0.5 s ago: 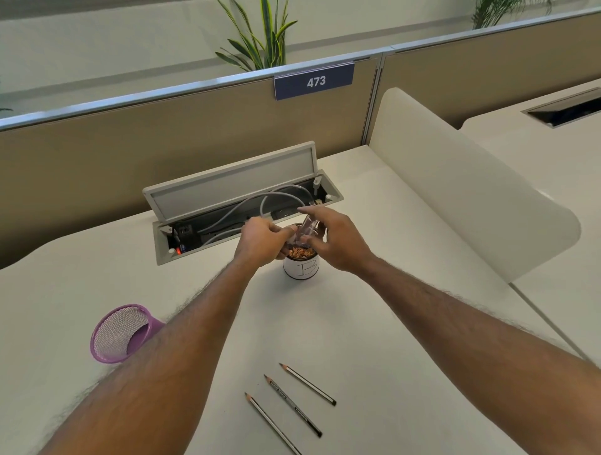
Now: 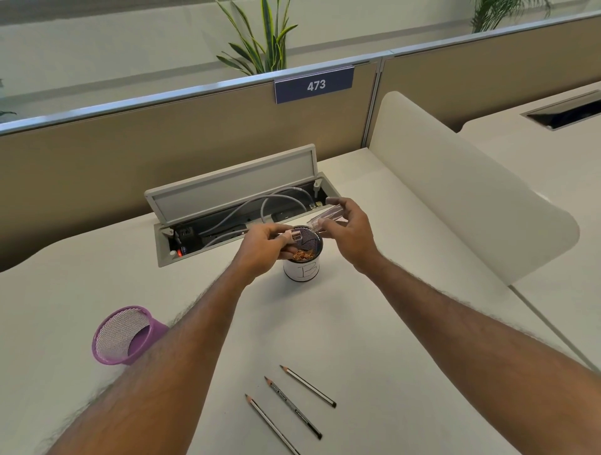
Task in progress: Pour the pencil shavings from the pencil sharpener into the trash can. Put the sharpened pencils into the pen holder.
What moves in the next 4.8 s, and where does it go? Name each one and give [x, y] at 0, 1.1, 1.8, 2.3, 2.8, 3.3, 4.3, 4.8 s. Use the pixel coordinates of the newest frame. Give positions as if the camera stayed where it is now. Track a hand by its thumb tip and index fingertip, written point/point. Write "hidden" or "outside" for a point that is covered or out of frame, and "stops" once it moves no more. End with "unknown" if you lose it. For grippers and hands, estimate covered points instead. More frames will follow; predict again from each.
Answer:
clear plastic pencil sharpener: [324, 218] [284, 240] [266, 263] [260, 279] [251, 307] [250, 315] stops
left hand: [285, 235]/[291, 230] [253, 245]/[267, 256] [234, 266]/[248, 275] [231, 284]/[245, 292] [226, 317]/[232, 319] [228, 320]/[232, 325] [225, 321]/[228, 327] [221, 331]/[221, 336]
right hand: [323, 220]/[328, 201] [279, 249]/[281, 233] [261, 280]/[262, 264] [253, 297]/[255, 280] [256, 307]/[258, 299] [258, 314]/[261, 306] [257, 318]/[262, 306] [268, 326]/[275, 314]

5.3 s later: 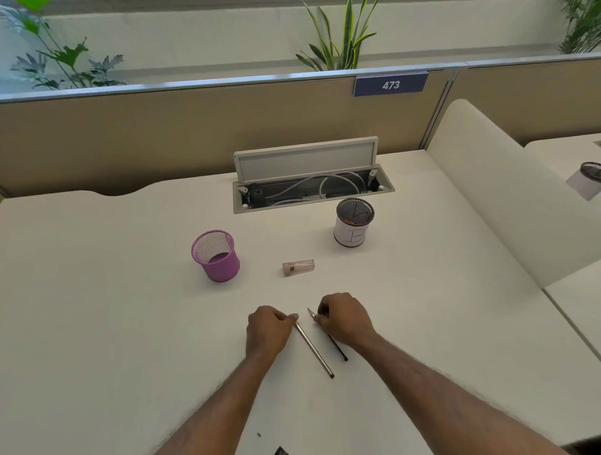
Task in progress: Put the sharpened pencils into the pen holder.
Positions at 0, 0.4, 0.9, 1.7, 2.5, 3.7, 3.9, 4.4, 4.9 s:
long silver striped pencil: [314, 348] [311, 347] [291, 350] [194, 232] [198, 245] [213, 242] stops
dark pencil with lettering: [330, 338] [319, 326] [316, 333] [210, 223] [203, 244] stops
short silver striped pencil: [338, 316] [338, 316] [338, 316] [338, 316] [338, 316] [338, 316] [338, 316] [335, 323] [240, 271]
left hand: [296, 313]/[288, 327] [306, 324]/[295, 336] [288, 327]/[283, 341] [191, 205]/[186, 205] [201, 229]/[195, 228] [207, 261]/[199, 265] [242, 292]/[233, 297] [257, 326]/[249, 330] [232, 323]/[224, 328]
right hand: [317, 313]/[320, 314] [316, 325]/[320, 324] [308, 319]/[308, 320] [201, 214]/[203, 208] [201, 233]/[203, 233] [298, 261]/[297, 260] [324, 291]/[326, 289] [332, 316]/[331, 313] [240, 257]/[241, 255]

